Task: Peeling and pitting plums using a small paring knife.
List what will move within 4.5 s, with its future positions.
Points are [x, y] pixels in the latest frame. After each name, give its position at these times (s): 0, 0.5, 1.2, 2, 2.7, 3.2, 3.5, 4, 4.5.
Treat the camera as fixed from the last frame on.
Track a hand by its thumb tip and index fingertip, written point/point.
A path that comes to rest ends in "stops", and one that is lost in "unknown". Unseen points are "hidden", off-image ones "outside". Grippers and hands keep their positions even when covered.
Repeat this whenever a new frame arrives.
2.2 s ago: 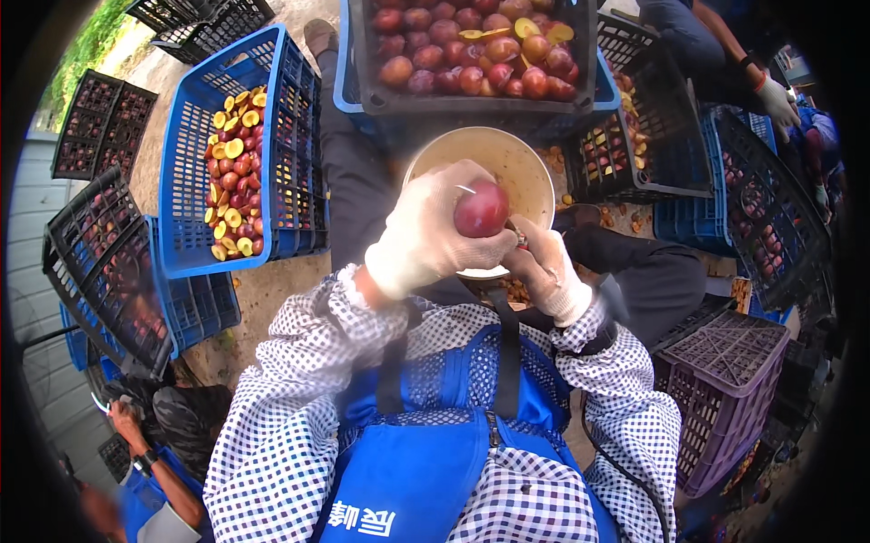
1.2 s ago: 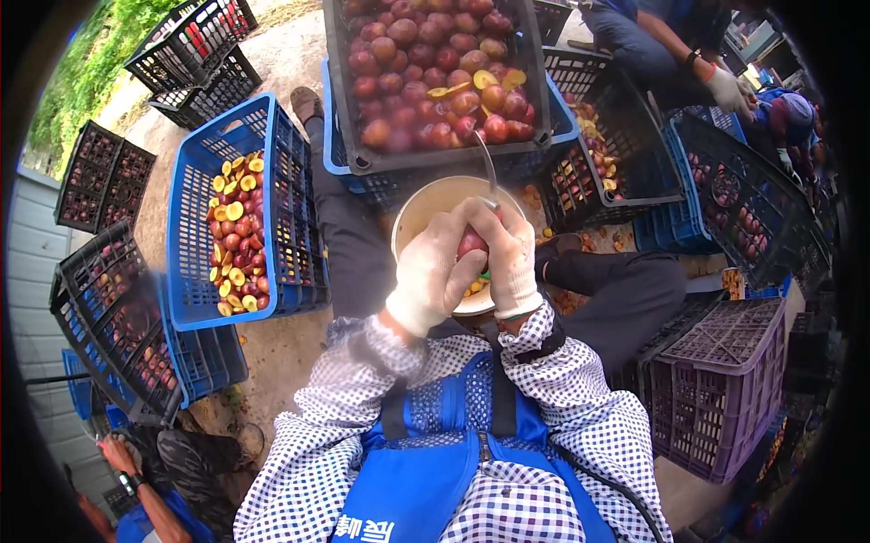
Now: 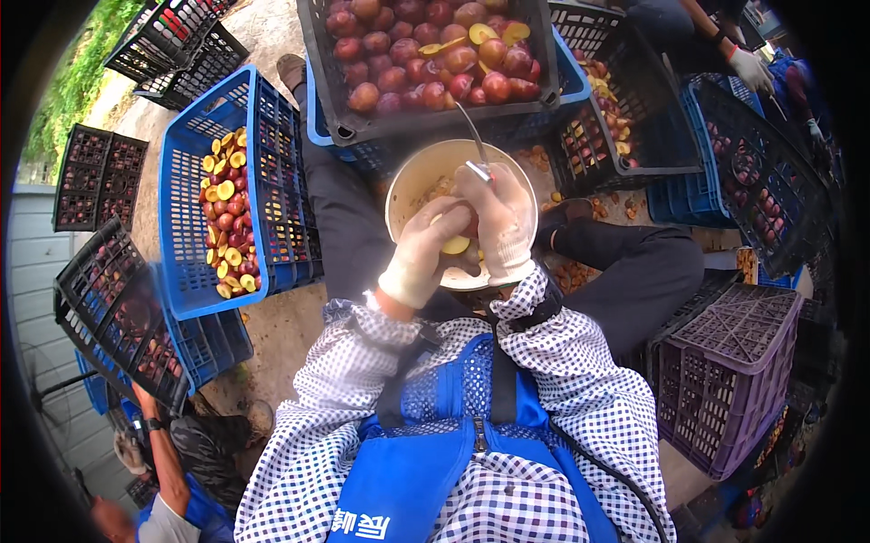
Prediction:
curved paring knife with red handle: [484, 164] [528, 204] [491, 227] [504, 187] [463, 229] [467, 231] [464, 235] [458, 236] [478, 228]
dark red plum: [458, 231] [370, 113] hidden hidden hidden hidden hidden hidden hidden
mottled red plum: hidden hidden hidden [444, 175] [446, 237] [423, 201] [426, 207] [435, 212] [453, 220]
left hand: [456, 208]/[480, 203] [357, 78]/[368, 79] [482, 27]/[463, 16] [403, 134]/[468, 149] [435, 199]/[460, 214] [416, 211]/[427, 157] [398, 218]/[436, 161] [442, 224]/[456, 197] [479, 247]/[456, 192]
right hand: [467, 171]/[466, 186] [509, 205]/[502, 216] [477, 233]/[474, 241] [493, 209]/[492, 214] [454, 251]/[457, 250] [459, 254]/[466, 255] [455, 254]/[464, 252] [438, 252]/[443, 233] [447, 274]/[445, 229]

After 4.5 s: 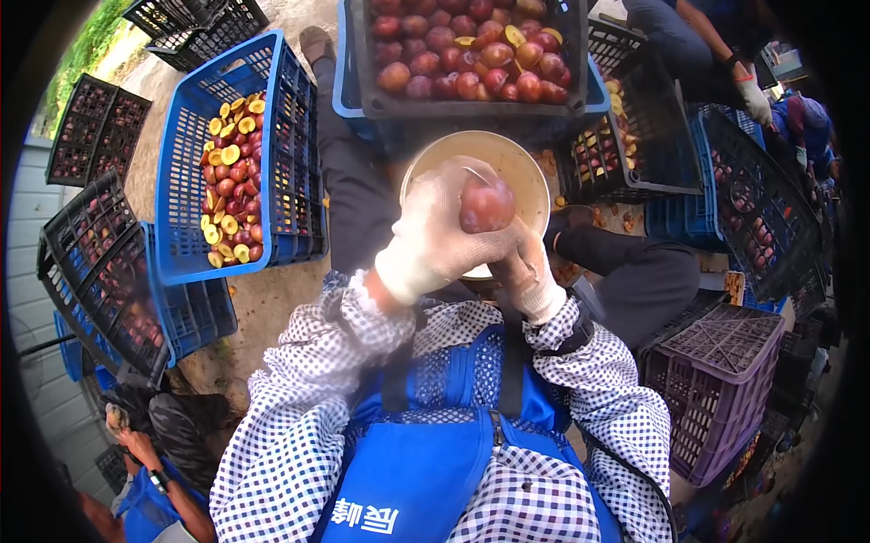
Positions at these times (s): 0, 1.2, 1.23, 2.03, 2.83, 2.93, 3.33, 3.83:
curved paring knife with red handle: [503, 217] [551, 175] [548, 163] [525, 170] [518, 185] [523, 199] [519, 217] [512, 217]
mottled red plum: [485, 205] [459, 174] [465, 173] [490, 209] [246, 213] [314, 165] hidden hidden
left hand: [507, 234]/[491, 178] [449, 179]/[475, 152] [453, 177]/[478, 148] [479, 181]/[503, 178] [215, 201]/[269, 164] [275, 139]/[321, 128] [560, 42]/[530, 16] outside
right hand: [467, 259]/[471, 214] [542, 190]/[525, 180] [534, 179]/[517, 171] [490, 165]/[498, 178] [495, 185]/[486, 188] [502, 197]/[495, 201] [509, 217]/[500, 219] [502, 216]/[490, 231]

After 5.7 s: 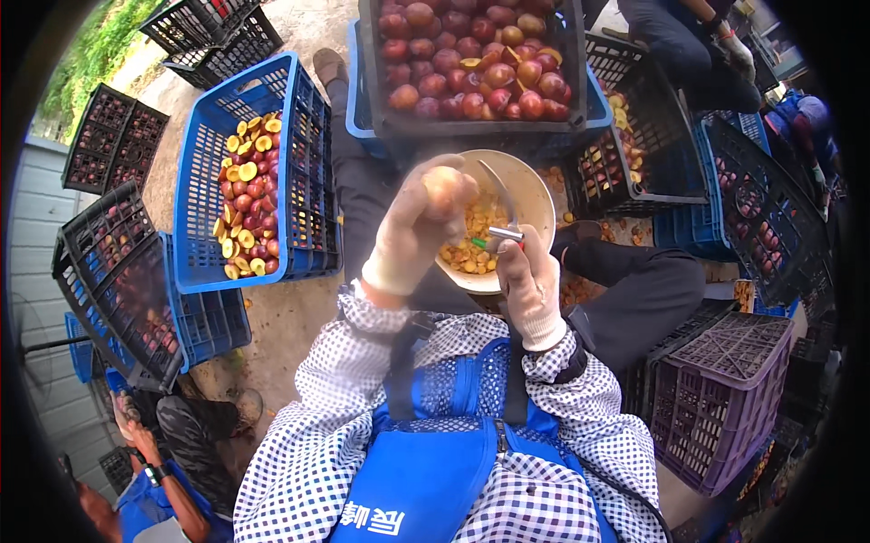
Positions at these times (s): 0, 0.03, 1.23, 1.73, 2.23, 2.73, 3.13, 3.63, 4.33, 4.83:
curved paring knife with red handle: [511, 227] [505, 229] [496, 228] [499, 232] [573, 238] [514, 166] [514, 159] [484, 183] [538, 226] [521, 229]
orange-red plum: [446, 191] [449, 194] [473, 215] [473, 217] [422, 209] [474, 210] [472, 227] [469, 246] hidden hidden
left hand: [419, 182]/[455, 161] [422, 187]/[459, 165] [495, 239]/[478, 197] [489, 245]/[485, 203] [446, 234]/[442, 183] [483, 211]/[464, 159] [475, 193]/[496, 182] [466, 208]/[496, 214] [549, 57]/[525, 36] [437, 13]/outside
right hand: [492, 254]/[489, 248] [487, 258]/[486, 248] [469, 251]/[466, 220] [469, 264]/[467, 241] [565, 245]/[558, 249] [495, 170]/[479, 173] [471, 188]/[488, 183] [471, 195]/[477, 198] [521, 225]/[516, 236] [506, 235]/[502, 245]

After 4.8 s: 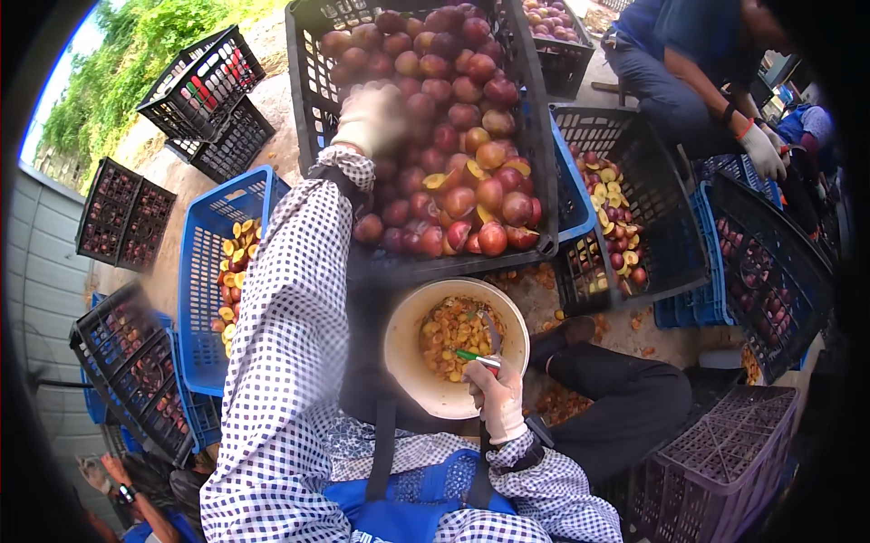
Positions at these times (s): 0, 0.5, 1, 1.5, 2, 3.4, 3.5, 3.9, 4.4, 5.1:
curved paring knife with red handle: [492, 357] [512, 355] [442, 386] [441, 386] [450, 408] [457, 400] [460, 403] [525, 376] [455, 343] [435, 341]
purple-red plum: hidden [409, 299] [429, 378] [426, 375] [394, 387] [425, 401] [423, 394] [391, 385] [421, 380] [424, 382]
left hand: [400, 117]/[397, 90] [373, 273]/[432, 276] [399, 339]/[443, 357] [409, 353]/[435, 361] [381, 401]/[421, 364] [441, 442]/[448, 384] [440, 434]/[438, 379] [397, 418]/[410, 359] [417, 389]/[433, 336] [410, 349]/[445, 335]
right hand: [474, 366]/[473, 373] [498, 369]/[484, 360] [428, 401]/[448, 398] [450, 391]/[439, 411] [439, 421]/[453, 415] [439, 416]/[429, 387] [442, 423]/[434, 399] [515, 390]/[515, 395] [417, 351]/[430, 348] [417, 345]/[433, 352]

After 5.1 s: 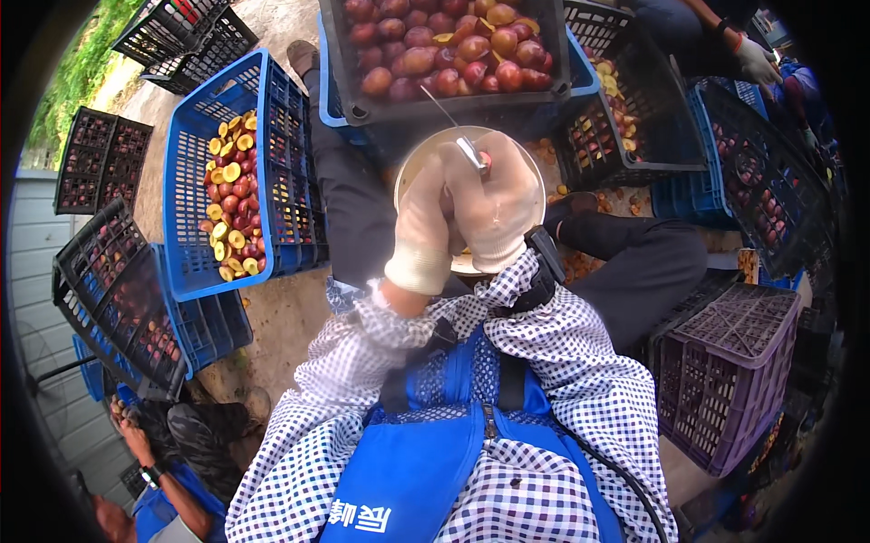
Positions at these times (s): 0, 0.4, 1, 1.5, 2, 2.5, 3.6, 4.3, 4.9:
curved paring knife with red handle: [468, 147] [496, 162] [573, 193] [528, 197] [539, 186] [497, 177] [482, 210] [488, 211] [484, 218]
purple-red plum: [453, 204] [474, 212] hidden hidden hidden hidden hidden hidden hidden
red and amber plum: hidden hidden hidden hidden [424, 62] [467, 171] [448, 177] [461, 195] [449, 199]
left hand: [438, 164]/[467, 163] [469, 187]/[486, 185] [509, 24]/[492, 8] [380, 72]/[377, 39] [402, 36]/[436, 46] [467, 165]/[480, 154] [423, 164]/[460, 153] [479, 218]/[468, 177] [474, 227]/[460, 188]
right hand: [449, 149]/[463, 163] [479, 170]/[479, 170] [553, 188]/[545, 194] [512, 193]/[505, 193] [542, 189]/[514, 199] [480, 192]/[502, 197] [467, 224]/[475, 210] [476, 241]/[457, 225] [475, 237]/[455, 221]

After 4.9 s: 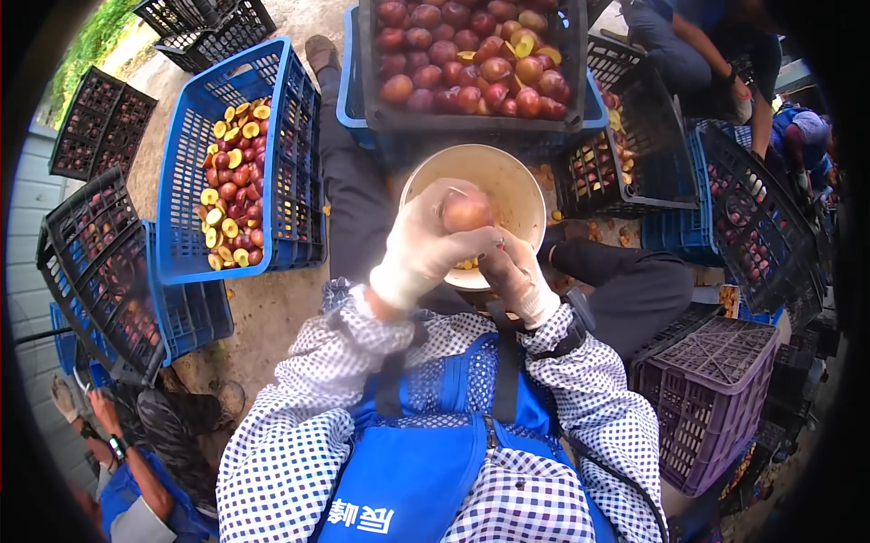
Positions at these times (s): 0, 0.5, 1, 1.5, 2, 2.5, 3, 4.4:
curved paring knife with red handle: [495, 233] [552, 208] [505, 182] [511, 180] [510, 182] [494, 182] [518, 217] [533, 194]
red and amber plum: [466, 210] [449, 222] [476, 217] [478, 227] [479, 229] [461, 238] hidden hidden
left hand: [488, 240]/[476, 201] [455, 246]/[473, 189] [480, 214]/[475, 176] [471, 191]/[482, 182] [465, 186]/[488, 191] [448, 209]/[472, 211] [498, 77]/[470, 69] [458, 138]/[496, 164]
right hand: [485, 250]/[465, 233] [541, 224]/[524, 226] [474, 185]/[475, 189] [485, 184]/[483, 194] [486, 187]/[493, 200] [473, 191]/[472, 191] [501, 216]/[496, 224] [523, 213]/[516, 221]

